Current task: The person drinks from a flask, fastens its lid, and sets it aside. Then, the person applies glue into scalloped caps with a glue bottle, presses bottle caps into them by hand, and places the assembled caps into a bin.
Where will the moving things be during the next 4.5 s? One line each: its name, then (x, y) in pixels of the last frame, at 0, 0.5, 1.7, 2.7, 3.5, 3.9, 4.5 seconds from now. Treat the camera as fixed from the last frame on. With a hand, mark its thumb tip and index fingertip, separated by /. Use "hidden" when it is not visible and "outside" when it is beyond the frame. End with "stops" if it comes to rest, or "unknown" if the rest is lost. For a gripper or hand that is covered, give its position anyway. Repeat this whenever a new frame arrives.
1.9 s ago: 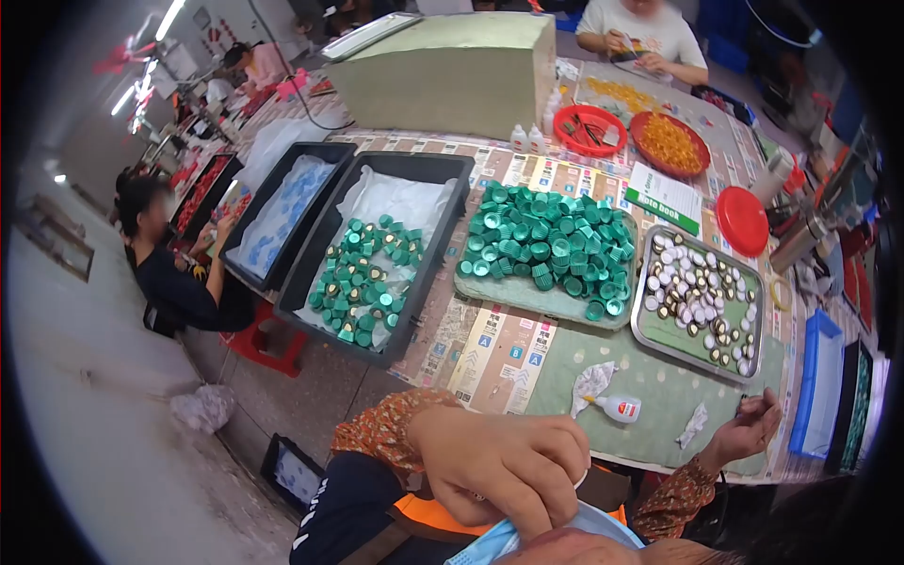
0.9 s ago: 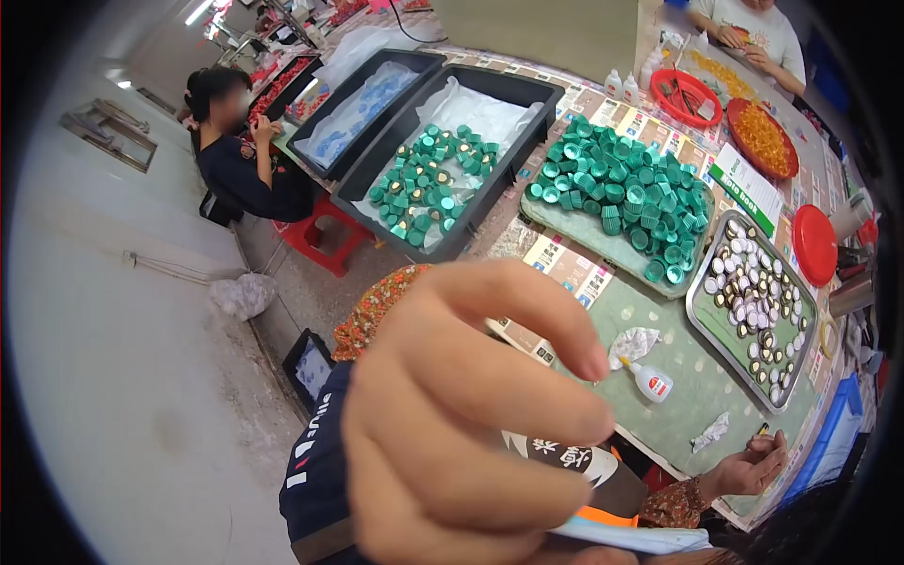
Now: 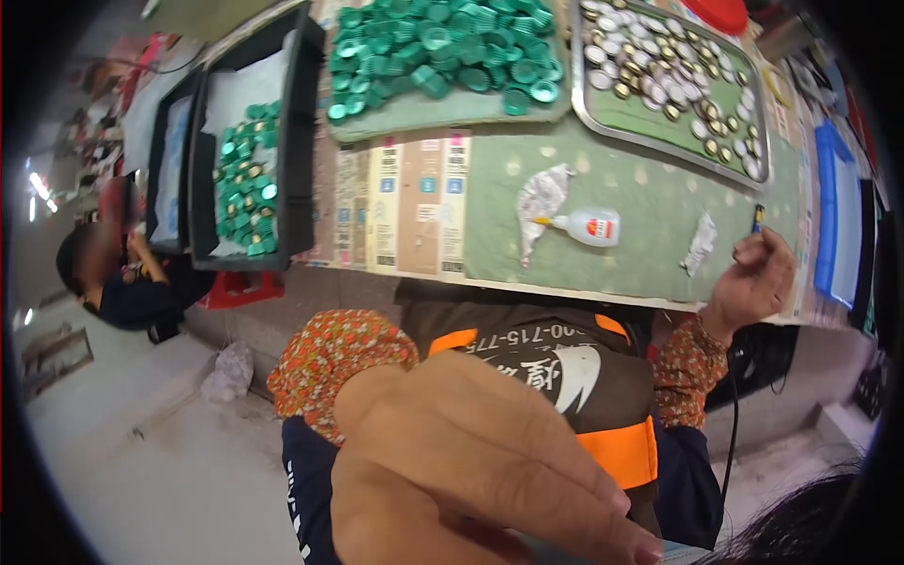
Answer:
glue bottle with yellow nozzle: (590, 227) (590, 227) (608, 205) (606, 190) (602, 209) (720, 240) (711, 222)
green scalloped cap: hidden hidden (514, 99) (558, 210) (555, 221) (515, 210) (521, 214)
left hand: outside/(612, 535) (386, 363)/(407, 339) (508, 102)/(508, 86) (549, 216)/(559, 195) (552, 234)/(556, 205) (512, 217)/(521, 191) (513, 218)/(526, 189)
right hand: (786, 256)/(768, 228) (657, 231)/(661, 213) (596, 209)/(593, 196) (576, 207)/(585, 183) (583, 214)/(583, 202) (699, 227)/(717, 223) (695, 212)/(701, 206)

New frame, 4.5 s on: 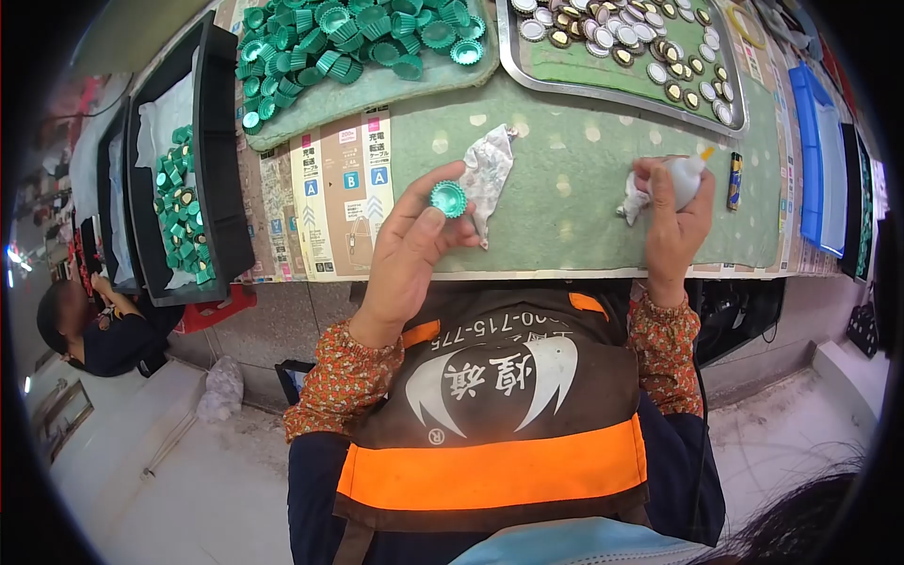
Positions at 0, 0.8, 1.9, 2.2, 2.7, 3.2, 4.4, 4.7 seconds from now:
glue bottle with yellow nozzle: (682, 179) (636, 139) (645, 138) (645, 138) (645, 138) (645, 138) (639, 153) (603, 212)
small crumpled white tissue: (633, 198) (633, 198) (564, 182) (512, 192) (543, 200) (593, 178) (682, 199) (682, 199)
left hand: (435, 209)/(453, 168) (436, 215)/(441, 172) (451, 207)/(455, 163) (444, 204)/(447, 161) (444, 203)/(449, 161) (457, 209)/(465, 169) (419, 204)/(451, 173) (415, 199)/(456, 172)
right hand: (662, 170)/(669, 161) (617, 139)/(633, 122) (584, 217)/(576, 188) (544, 218)/(532, 190) (563, 236)/(558, 198) (609, 219)/(597, 177) (629, 156)/(636, 127) (588, 229)/(588, 177)

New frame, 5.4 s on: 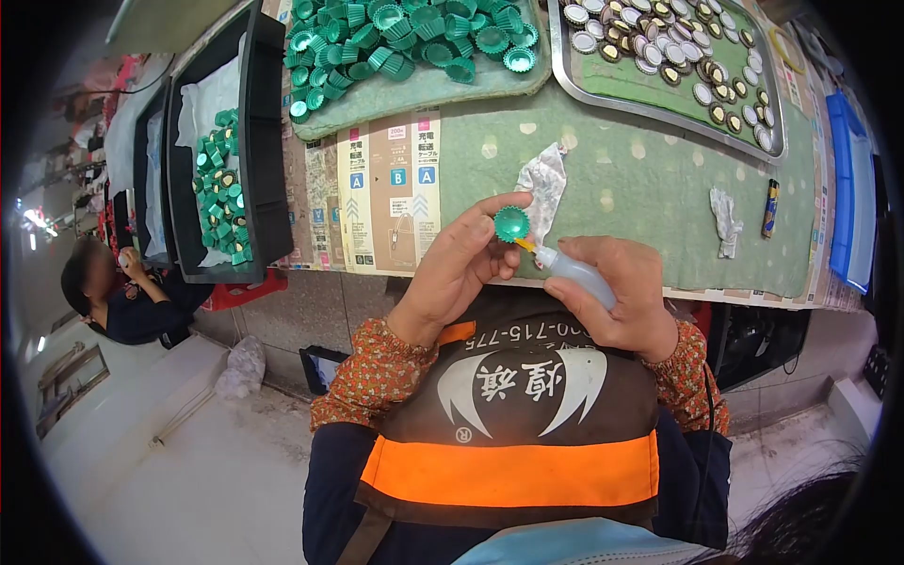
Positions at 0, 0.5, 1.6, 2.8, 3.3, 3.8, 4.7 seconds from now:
glue bottle with yellow nozzle: (576, 275) (576, 277) (614, 224) (609, 200) stops
green scalloped cap: (510, 223) (513, 227) (481, 231) (492, 213) (491, 212) (500, 222) (499, 221)
brown and cream round cap insert: hidden hidden hidden (673, 74) (663, 118) (649, 167) (654, 182)
left hand: (485, 214)/(523, 199) (490, 219)/(526, 204) (486, 255)/(465, 213) (492, 235)/(497, 186) (473, 218)/(495, 187) (479, 220)/(497, 197) (476, 217)/(510, 200)
right hand: (552, 287)/(568, 251) (552, 287)/(564, 254) (604, 240)/(610, 201) (665, 70)/(670, 55) (683, 128)/(673, 118) (675, 192)/(677, 160) (666, 203)/(669, 170)

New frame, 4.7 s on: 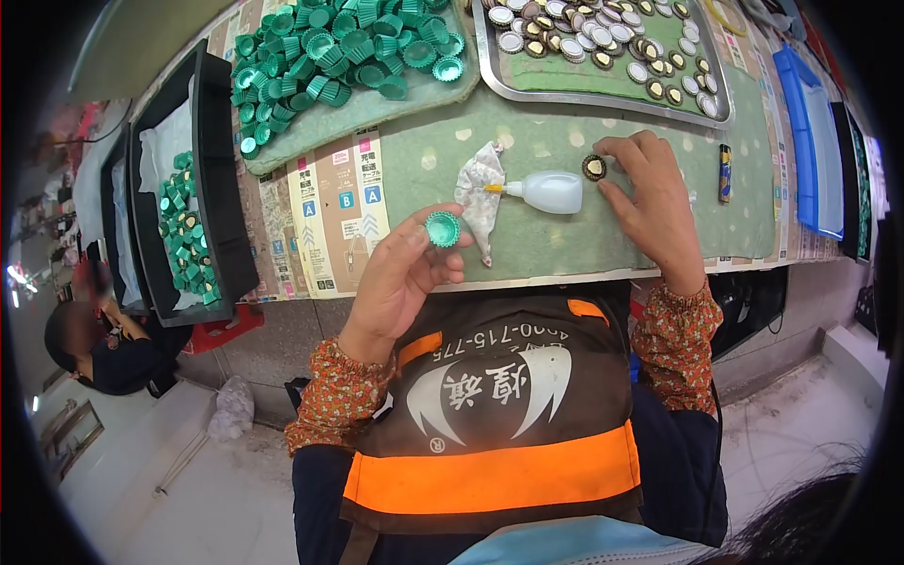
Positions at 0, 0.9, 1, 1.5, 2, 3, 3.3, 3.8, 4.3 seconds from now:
green scalloped cap: (442, 229) (457, 235) (455, 236) (458, 247) (463, 257) (468, 264) stops
brown and cream round cap insert: (595, 167) (493, 233) (480, 241) (468, 248) (470, 257) (472, 264) (473, 266) (475, 278) (473, 276)
left hand: (418, 227)/(452, 207) (445, 248)/(460, 208) (447, 249)/(460, 210) (440, 249)/(458, 223) (449, 261)/(471, 231) (457, 264)/(478, 239) (462, 268)/(482, 241) (471, 278)/(471, 257) (471, 276)/(466, 254)
right hand: (610, 185)/(608, 152) (508, 251)/(505, 215) (490, 259)/(488, 222) (481, 266)/(475, 232) (487, 273)/(478, 240) (493, 280)/(475, 249) (494, 283)/(478, 254) (489, 291)/(478, 263) (487, 282)/(491, 260)

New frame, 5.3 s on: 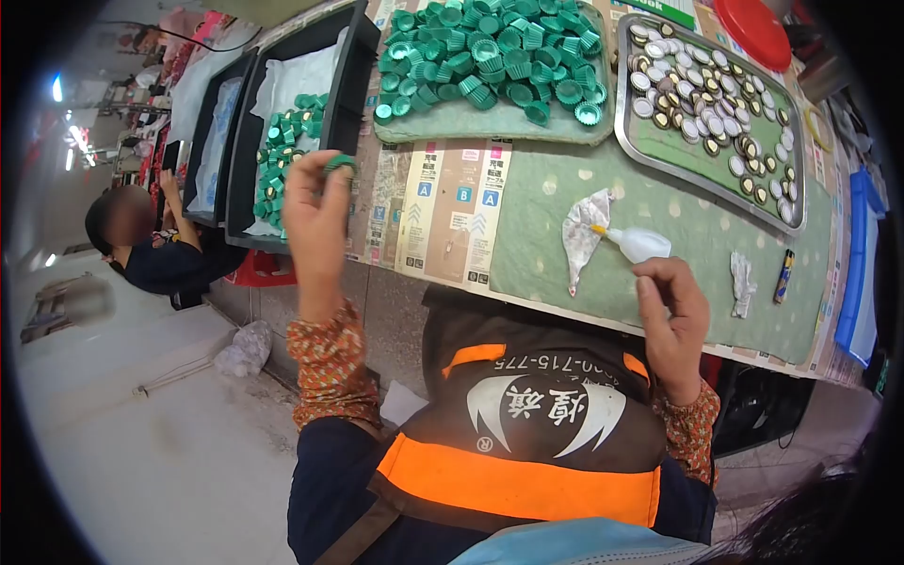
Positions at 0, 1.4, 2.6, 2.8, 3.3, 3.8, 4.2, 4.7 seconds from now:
glue bottle with yellow nozzle: (641, 244) (641, 247) (657, 261) (646, 253) (630, 248) (620, 260) (631, 302) (614, 317)
green scalloped cap: hidden hidden (507, 151) (576, 227) (593, 267) (577, 257) (561, 249) (564, 262)
handful of green scalloped caps: hidden hidden (506, 171) (483, 170) stops
left hand: (341, 170)/(338, 156) (511, 140)/(529, 109) (497, 163)/(507, 138) (564, 234)/(575, 211) (577, 280)/(593, 245) (570, 265)/(587, 243) (549, 251)/(574, 229) (553, 262)/(579, 240)
right hand: (643, 281)/(640, 274) (644, 263)/(652, 227) (634, 270)/(644, 246) (614, 265)/(639, 238) (605, 259)/(626, 242) (603, 269)/(619, 242) (611, 307)/(628, 273) (592, 323)/(611, 293)

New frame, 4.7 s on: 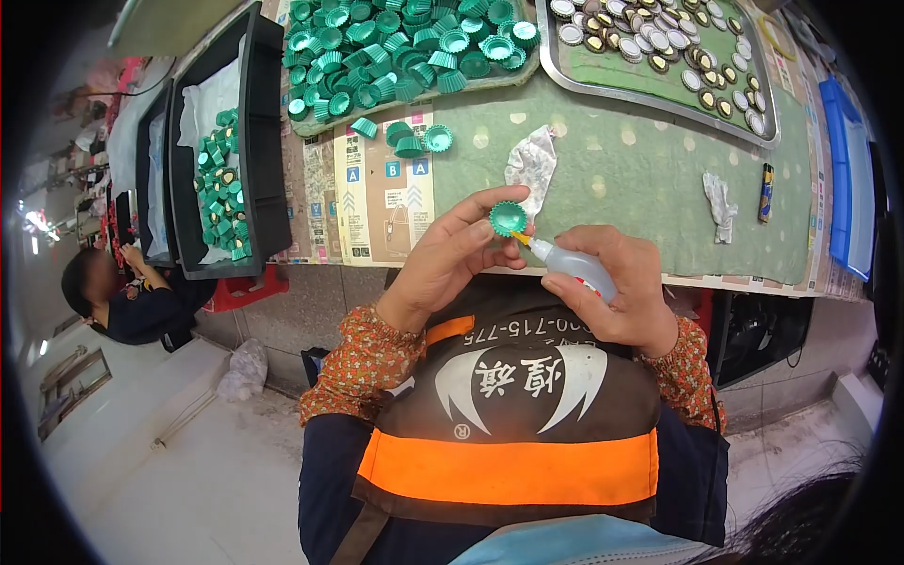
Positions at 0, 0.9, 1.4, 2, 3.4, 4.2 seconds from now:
glue bottle with yellow nozzle: (576, 270) (600, 240) (599, 217) (587, 198) (594, 192) (594, 192)
green scalloped cap: (507, 219) (487, 219) (475, 216) (481, 224) (491, 210) (499, 220)
brown and cream round cap insert: hidden hidden hidden hidden (655, 153) (657, 174)
left hand: (492, 222)/(521, 192) (470, 211)/(499, 210) (473, 231)/(483, 193) (463, 224)/(483, 202) (476, 216)/(499, 187) (482, 226)/(504, 198)
right hand: (550, 283)/(565, 245) (579, 248)/(594, 217) (587, 222)/(592, 193) (583, 202)/(585, 174) (669, 151)/(661, 135) (663, 192)/(667, 161)

